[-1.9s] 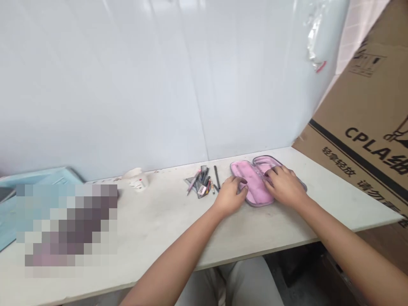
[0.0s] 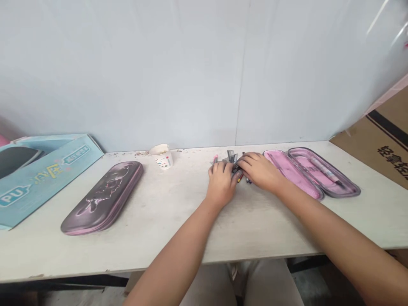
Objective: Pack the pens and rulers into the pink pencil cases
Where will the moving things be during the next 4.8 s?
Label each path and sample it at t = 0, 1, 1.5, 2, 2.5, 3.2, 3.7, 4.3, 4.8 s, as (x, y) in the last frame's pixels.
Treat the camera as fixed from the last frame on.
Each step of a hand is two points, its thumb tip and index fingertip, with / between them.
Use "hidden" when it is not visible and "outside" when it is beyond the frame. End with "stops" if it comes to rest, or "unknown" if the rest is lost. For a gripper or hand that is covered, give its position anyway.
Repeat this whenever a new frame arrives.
pink mechanical pencil: (215, 159) (215, 159) (225, 163) (237, 167) (245, 164) (237, 166) (235, 169) (261, 163) hidden
left hand: (238, 175)/(236, 170) (332, 179)/(321, 176) (225, 162)/(216, 157) (234, 172)/(236, 180) (237, 173)/(239, 185) (226, 166)/(221, 170) (228, 168)/(222, 170) (223, 163)/(220, 173) (226, 168)/(219, 172)
right hand: (242, 172)/(238, 169) (344, 171)/(345, 171) (344, 175)/(343, 171) (256, 163)/(253, 153) (253, 157)/(255, 154) (247, 167)/(246, 164) (247, 168)/(247, 169) (258, 163)/(258, 161) (253, 177)/(255, 176)

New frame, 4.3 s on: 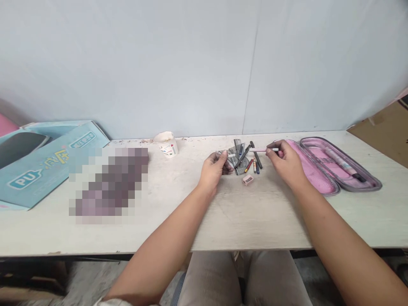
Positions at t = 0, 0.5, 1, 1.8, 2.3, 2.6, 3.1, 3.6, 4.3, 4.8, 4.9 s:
pink mechanical pencil: (270, 151) hidden hidden hidden (278, 169) (273, 160) (265, 144) (248, 158) stops
dark blue lead refill tube: (257, 167) (261, 162) (266, 156) (246, 160) (240, 165) (230, 148) (226, 157) hidden hidden hidden hidden
left hand: (229, 150)/(225, 160) (233, 155)/(224, 159) (232, 157)/(231, 155) (237, 166)/(243, 162) (242, 171)/(247, 161) (232, 160)/(232, 154) (225, 161)/(230, 154) (231, 166)/(237, 158) (231, 164)/(234, 158) stops
right hand: (267, 151)/(267, 149) (260, 165)/(261, 165) (261, 161)/(264, 160) (254, 161)/(251, 159) (241, 169)/(243, 153) (266, 158)/(266, 151) (271, 148)/(267, 147) (261, 156)/(255, 154) (257, 157)/(254, 156) (258, 154)/(256, 164) (257, 157)/(253, 156)

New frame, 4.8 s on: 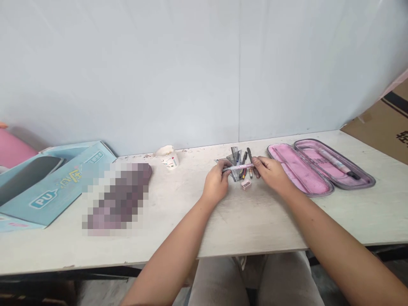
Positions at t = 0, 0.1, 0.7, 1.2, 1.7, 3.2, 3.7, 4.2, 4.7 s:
pink mechanical pencil: (241, 167) (240, 165) (240, 166) (240, 169) (231, 162) (248, 166) (331, 133) (329, 151) (327, 166)
left hand: (228, 172)/(231, 167) (228, 172)/(231, 167) (230, 173)/(233, 168) (231, 174)/(233, 168) (235, 166)/(240, 165) (251, 171)/(251, 183) (329, 172)/(325, 163) (280, 163)/(276, 158) (225, 163)/(228, 160)
right hand: (252, 161)/(252, 170) (251, 163)/(249, 163) (251, 164)/(249, 164) (250, 165)/(252, 168) (242, 162)/(244, 169) (251, 158)/(246, 161) (328, 142)/(330, 142) (311, 157)/(314, 155) (232, 160)/(239, 156)

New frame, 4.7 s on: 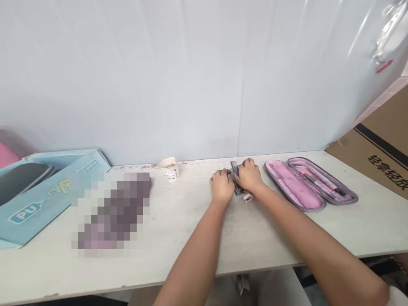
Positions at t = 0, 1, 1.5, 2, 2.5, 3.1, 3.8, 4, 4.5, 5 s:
short white and orange pencil: (252, 181) (252, 181) (252, 181) (252, 181) (258, 179) (264, 176) (256, 179) stops
pink pencil sharpener: (247, 197) (247, 197) (247, 197) (247, 197) (247, 197) (249, 197) (243, 174) (245, 178) (255, 180) (252, 177)
left hand: (228, 176)/(230, 174) (312, 189)/(310, 184) (260, 169)/(256, 168) (243, 182)/(234, 184) (244, 181)/(239, 181) (257, 186)/(247, 185) (243, 170)/(244, 168) (247, 171)/(248, 178) (255, 170)/(259, 179) (259, 174)/(256, 176)
right hand: (234, 173)/(240, 170) (318, 178)/(319, 175) (325, 182)/(324, 181) (272, 176)/(270, 176) (251, 179)/(256, 178) (268, 179)/(265, 178) (266, 182)/(260, 181) (265, 183)/(260, 181) (262, 184)/(262, 191) (264, 182)/(262, 184)

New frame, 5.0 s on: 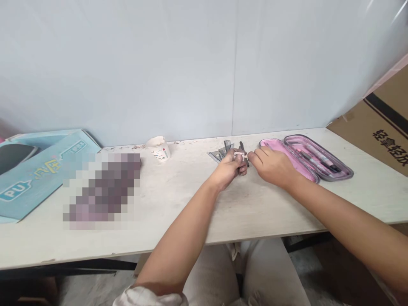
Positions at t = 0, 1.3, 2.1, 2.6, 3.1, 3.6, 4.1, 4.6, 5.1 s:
short white and orange pencil: (246, 156) (243, 154) (243, 152) (279, 143) hidden hidden hidden hidden hidden
pink pencil sharpener: (239, 156) (235, 154) (228, 151) (236, 154) (236, 154) (144, 171) (107, 154) (121, 156) (133, 157)
white paper cup: (159, 149) (159, 149) (159, 149) (159, 149) (159, 149) (159, 149) (156, 161) (158, 162) (160, 165)
left hand: (245, 152)/(243, 155) (243, 154)/(240, 154) (233, 146)/(233, 148) (244, 150)/(241, 152) (244, 155)/(241, 155) (149, 172)/(150, 170) (110, 155)/(113, 154) (138, 160)/(142, 153) (141, 163)/(147, 155)
right hand: (251, 160)/(250, 163) (244, 154)/(245, 162) (248, 155)/(239, 145) (280, 148)/(276, 139) (309, 152)/(307, 153) (198, 151)/(198, 150) (157, 159)/(162, 158) (160, 166)/(163, 164) (162, 168)/(166, 167)

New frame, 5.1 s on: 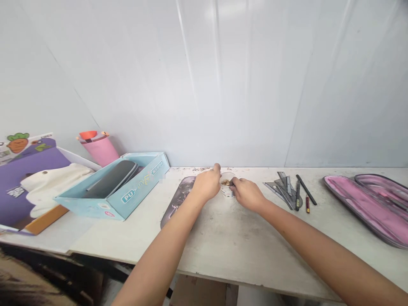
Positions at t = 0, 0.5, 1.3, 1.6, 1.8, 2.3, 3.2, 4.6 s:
pink pencil sharpener: (213, 175) (219, 177) (330, 165) (379, 164) hidden hidden hidden hidden
short red pencil: (307, 205) (307, 205) (307, 205) (307, 205) (307, 205) (307, 205) (380, 186) hidden
white paper cup: (227, 184) (234, 166) (238, 162) stops
left hand: (216, 181)/(219, 174) (222, 181)/(223, 178) (333, 168)/(334, 163) (371, 171)/(371, 161) (359, 168)/(357, 161) (297, 176)/(296, 175) (394, 184)/(389, 193) (362, 189)/(349, 181)
right hand: (233, 187)/(233, 187) (236, 168)/(237, 167) (336, 169)/(332, 164) (391, 166)/(381, 163) (384, 163)/(373, 164) (320, 178)/(317, 177) (400, 195)/(393, 190) outside

